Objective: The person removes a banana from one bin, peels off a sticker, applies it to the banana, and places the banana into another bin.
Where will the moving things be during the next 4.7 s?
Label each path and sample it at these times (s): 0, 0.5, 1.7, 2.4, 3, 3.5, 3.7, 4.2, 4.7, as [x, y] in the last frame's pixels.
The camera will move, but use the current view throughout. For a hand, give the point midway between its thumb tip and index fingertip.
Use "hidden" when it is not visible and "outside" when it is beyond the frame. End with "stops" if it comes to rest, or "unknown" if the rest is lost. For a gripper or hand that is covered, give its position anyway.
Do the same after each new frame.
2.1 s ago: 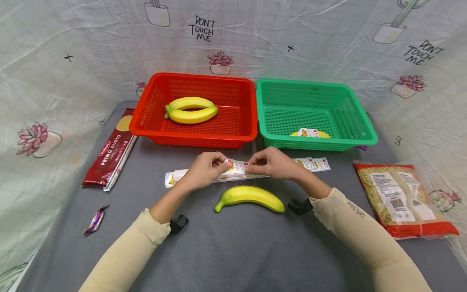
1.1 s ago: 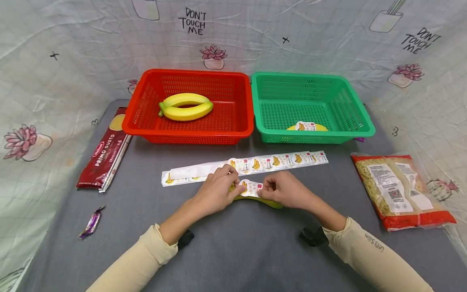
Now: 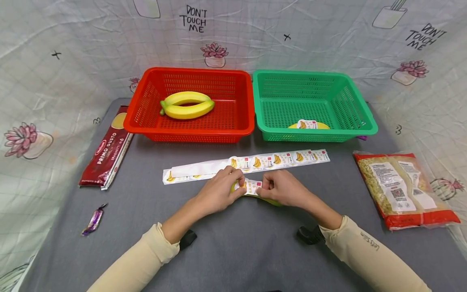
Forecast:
yellow banana with green stem: [251, 195] [250, 191] [250, 189] [249, 188] [250, 187] [259, 179] [271, 158] [311, 86] [327, 97]
white banana label sticker: [250, 187] [250, 188] [249, 187] [248, 187] [248, 186] [253, 178] [262, 157] [299, 84] [316, 98]
left hand: [242, 189] [244, 186] [242, 186] [241, 186] [242, 186] [244, 177] [252, 156] [290, 85] [307, 95]
right hand: [261, 194] [261, 194] [255, 189] [379, 104] [373, 121] unknown

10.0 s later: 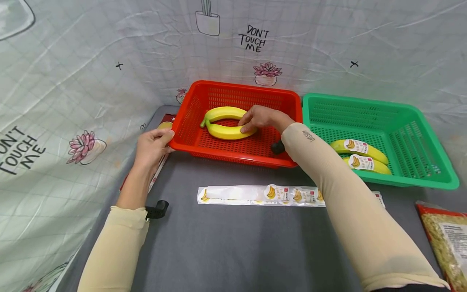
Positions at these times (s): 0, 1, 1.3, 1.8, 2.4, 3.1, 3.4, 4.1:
yellow banana with green stem: [230, 132] [232, 129] [235, 123] [263, 147] [291, 216] [293, 230] stops
left hand: [172, 132] [172, 131] [171, 131] [172, 130] [174, 129] [176, 130] [173, 125] [256, 179]
right hand: [238, 128] [239, 124] [244, 120] [280, 145] [312, 216] [310, 231] stops

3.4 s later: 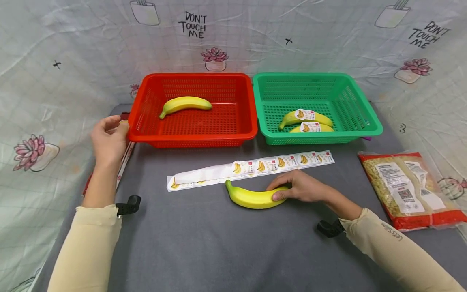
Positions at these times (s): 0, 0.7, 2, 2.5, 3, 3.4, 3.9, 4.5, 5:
left hand: [124, 118] [217, 160] [225, 164] [227, 163] [229, 165] [230, 165] [229, 165] [226, 165] [224, 163]
right hand: [268, 197] [268, 197] [269, 197] [266, 164] [254, 161] [253, 165] [253, 165] stops

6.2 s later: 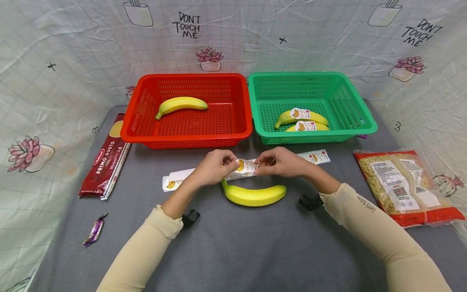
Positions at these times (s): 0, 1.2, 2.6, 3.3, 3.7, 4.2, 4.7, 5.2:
white banana label sticker: [246, 166] [256, 192] stops
left hand: [237, 166] [245, 193] stops
right hand: [256, 170] [267, 198] [266, 199] [264, 196] [261, 198] [262, 197] [269, 187] [365, 109]

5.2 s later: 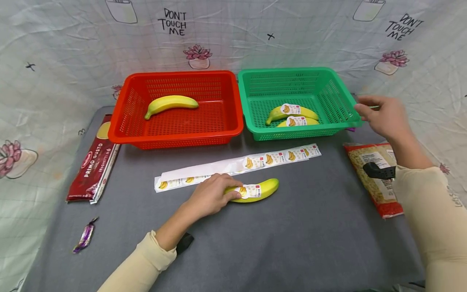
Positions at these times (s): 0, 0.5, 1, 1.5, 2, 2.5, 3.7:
yellow banana with green stem: [250, 193] [249, 193] [249, 194] [257, 165] [284, 97] [314, 98] [303, 112]
white banana label sticker: [250, 191] [249, 191] [249, 191] [258, 162] [286, 95] [318, 96] [306, 109]
left hand: [241, 191] [241, 191] [241, 192] [246, 164] [276, 96] [306, 96] [297, 109]
right hand: [353, 104] [359, 117] [361, 117] [361, 117] [360, 117] [363, 118] [365, 118]

